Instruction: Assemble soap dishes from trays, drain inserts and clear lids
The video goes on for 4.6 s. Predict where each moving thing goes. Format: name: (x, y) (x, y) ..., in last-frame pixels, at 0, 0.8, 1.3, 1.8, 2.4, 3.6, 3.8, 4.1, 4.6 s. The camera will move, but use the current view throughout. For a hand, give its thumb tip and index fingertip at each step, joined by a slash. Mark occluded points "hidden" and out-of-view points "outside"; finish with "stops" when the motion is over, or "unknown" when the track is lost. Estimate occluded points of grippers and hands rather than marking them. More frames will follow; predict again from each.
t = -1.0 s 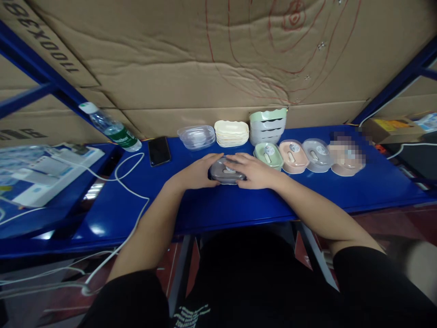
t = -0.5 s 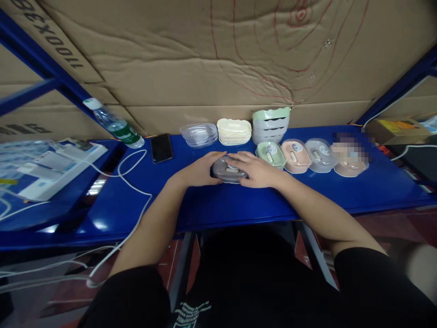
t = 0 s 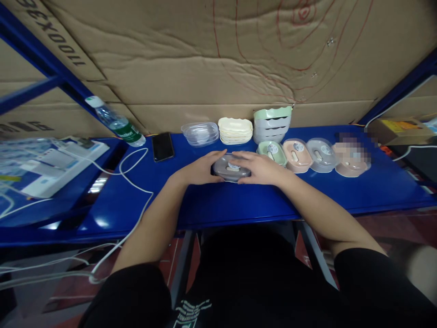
grey soap dish with clear lid: (231, 169) (241, 161) (245, 160) (245, 157) stops
green scalloped tray: (273, 113) (273, 113) (273, 113) (273, 113) (270, 115) (250, 122) (277, 100) (276, 110) (279, 110)
cream drain insert: (236, 127) (236, 127) (236, 127) (236, 127) (236, 127) (236, 127) (236, 127) (235, 125) (233, 118)
grey scalloped tray: (272, 123) (272, 123) (272, 123) (272, 123) (272, 123) (272, 123) (272, 123) (272, 123) (264, 126)
left hand: (224, 181)/(228, 150) (228, 169)/(229, 147) (211, 148)/(209, 141) (225, 159)/(225, 151) (238, 175)/(241, 154) (233, 161)/(233, 150) (231, 155)/(231, 149) (229, 136)/(231, 129) (224, 129)/(225, 129)
right hand: (239, 182)/(227, 161) (239, 179)/(228, 162) (238, 174)/(234, 156) (235, 170)/(236, 149) (260, 115)/(261, 104) (246, 145)/(243, 144) (268, 113)/(264, 114) (268, 113)/(265, 112) (252, 133)/(250, 118)

